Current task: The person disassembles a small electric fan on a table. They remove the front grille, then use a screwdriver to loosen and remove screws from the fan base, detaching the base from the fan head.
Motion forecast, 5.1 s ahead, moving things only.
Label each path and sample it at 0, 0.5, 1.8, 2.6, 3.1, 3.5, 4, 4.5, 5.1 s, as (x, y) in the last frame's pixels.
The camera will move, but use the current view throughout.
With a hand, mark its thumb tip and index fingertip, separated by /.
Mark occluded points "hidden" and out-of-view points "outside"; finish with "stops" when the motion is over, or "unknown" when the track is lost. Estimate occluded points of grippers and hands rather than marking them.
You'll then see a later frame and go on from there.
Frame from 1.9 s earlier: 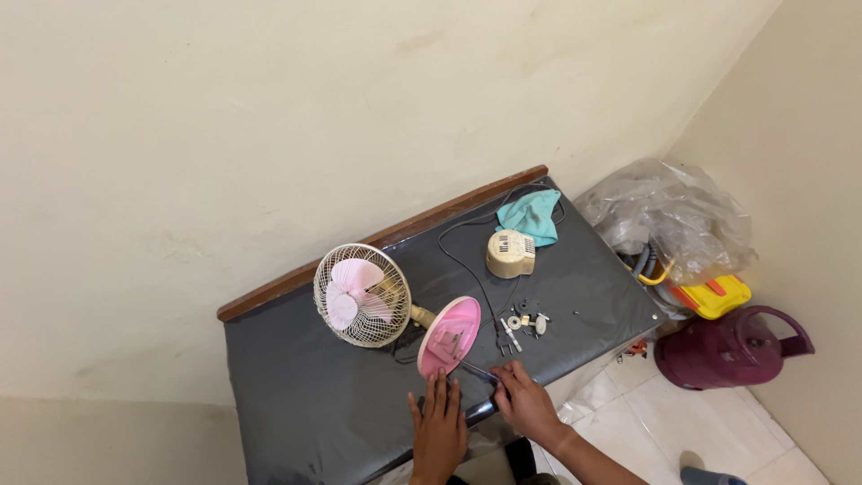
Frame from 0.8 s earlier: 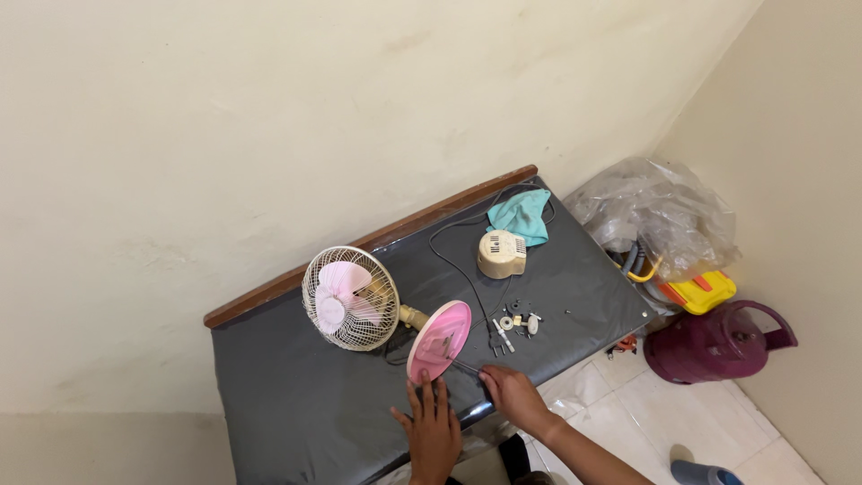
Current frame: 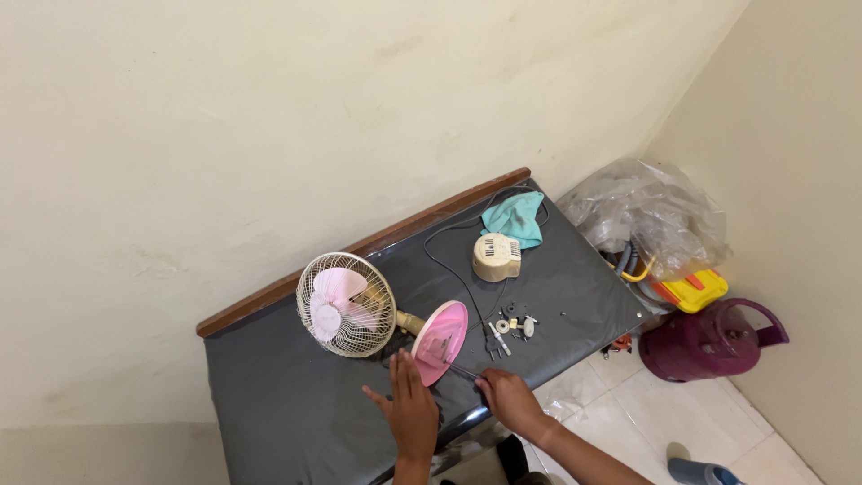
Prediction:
left hand: (421, 382)/(406, 355) (426, 394)/(421, 359) (428, 391)/(430, 354) (425, 390)/(428, 352) (423, 391)/(428, 351) (423, 390)/(428, 351) (427, 386)/(428, 349) (429, 385)/(432, 347) (441, 384)/(434, 345)
right hand: (478, 383)/(486, 384) (477, 376)/(480, 385) (476, 375)/(487, 381) (476, 374)/(482, 379) (474, 377)/(483, 369) (478, 376)/(484, 374) (479, 370)/(485, 369) (483, 365)/(486, 364) (485, 366)/(488, 363)

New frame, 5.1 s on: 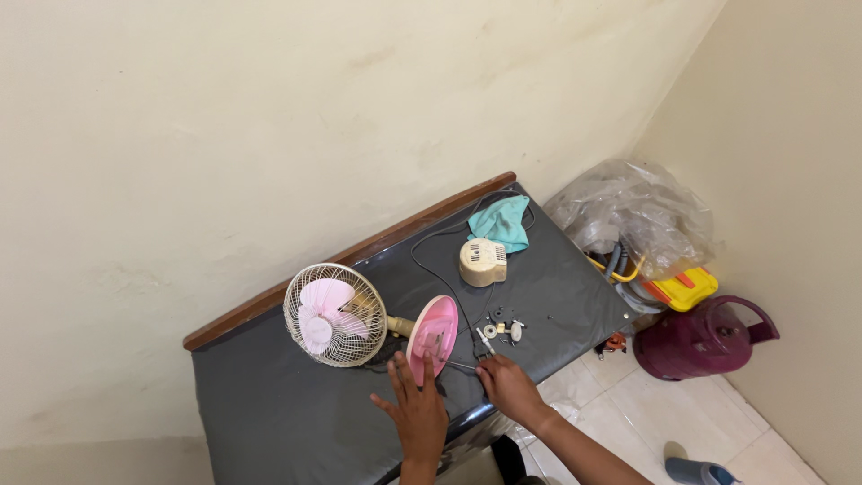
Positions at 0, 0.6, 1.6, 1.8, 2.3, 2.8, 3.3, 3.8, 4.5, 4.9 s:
blue-handled screwdriver: (470, 368) (471, 368) (478, 367) (489, 363) (522, 337) (555, 316) (556, 313) stops
left hand: (433, 390)/(425, 352) (444, 390)/(425, 352) (472, 411)/(456, 372) (486, 411)/(469, 372) (513, 392)/(496, 350) (536, 369)/(521, 328) (538, 357)/(523, 319) (521, 365)/(506, 327) (470, 401)/(448, 367) (460, 412)/(439, 377)
right hand: (477, 371)/(479, 368) (477, 372)/(476, 366) (488, 377)/(486, 366) (496, 374)/(492, 360) (528, 347)/(525, 332) (558, 322)/(557, 312) (560, 321)/(557, 305) (529, 325)/(527, 310) (461, 361)/(460, 352) (448, 371)/(448, 363)

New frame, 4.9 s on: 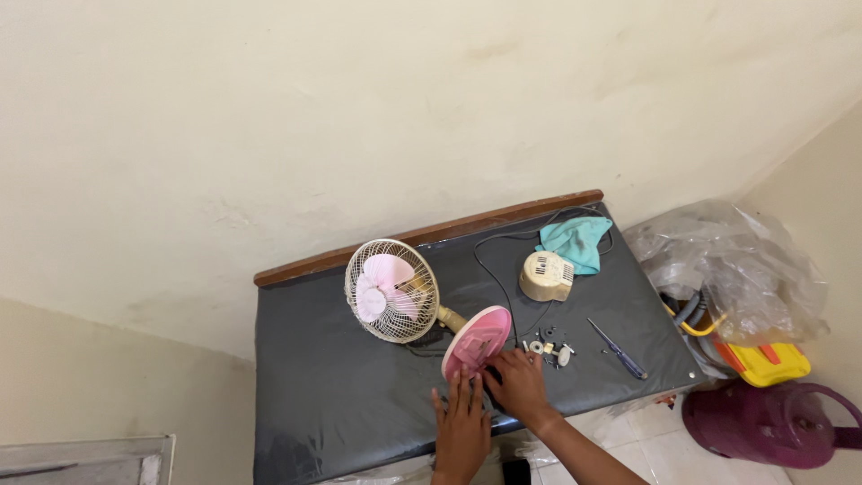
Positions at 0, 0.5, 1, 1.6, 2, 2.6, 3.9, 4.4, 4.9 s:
left hand: (487, 416)/(475, 376) (485, 419)/(472, 377) (486, 417)/(474, 377) (483, 417)/(473, 377) (482, 417)/(473, 376) (485, 418)/(476, 377) (524, 416)/(521, 374) (505, 408)/(498, 368) (460, 396)/(444, 361)
right hand: (485, 373)/(487, 366) (481, 371)/(483, 366) (480, 371)/(485, 364) (480, 367)/(484, 365) (481, 368)/(483, 367) (481, 370)/(487, 366) (548, 377)/(553, 370) (531, 371)/(536, 340) (495, 359)/(504, 317)

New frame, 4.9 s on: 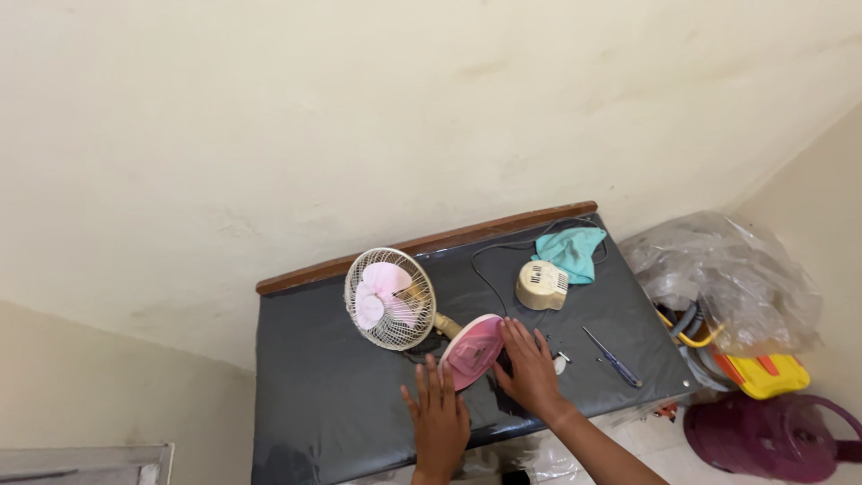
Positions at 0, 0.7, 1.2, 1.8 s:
pink fan base: (471, 353) (473, 355) (502, 348) (554, 342)
left hand: (459, 398)/(443, 363) (448, 390)/(438, 360) (468, 384)/(464, 352) (522, 379)/(514, 345)
right hand: (494, 362)/(503, 321) (490, 348)/(495, 310) (524, 348)/(528, 318) (590, 359)/(592, 344)

